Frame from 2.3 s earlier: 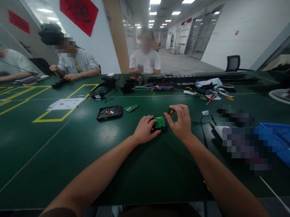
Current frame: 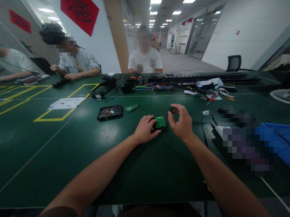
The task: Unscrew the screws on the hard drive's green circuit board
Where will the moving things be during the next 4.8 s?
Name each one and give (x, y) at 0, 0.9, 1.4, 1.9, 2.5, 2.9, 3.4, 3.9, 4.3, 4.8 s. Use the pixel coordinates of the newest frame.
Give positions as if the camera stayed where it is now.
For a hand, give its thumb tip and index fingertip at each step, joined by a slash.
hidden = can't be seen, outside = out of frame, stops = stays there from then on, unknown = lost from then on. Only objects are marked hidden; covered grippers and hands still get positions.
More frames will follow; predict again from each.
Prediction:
left hand: (160, 131)/(158, 121) (160, 131)/(158, 121) (159, 131)/(157, 121) (159, 132)/(157, 121) (159, 131)/(157, 121) (156, 124)/(157, 122) (155, 126)/(157, 121) (158, 127)/(158, 121) stops

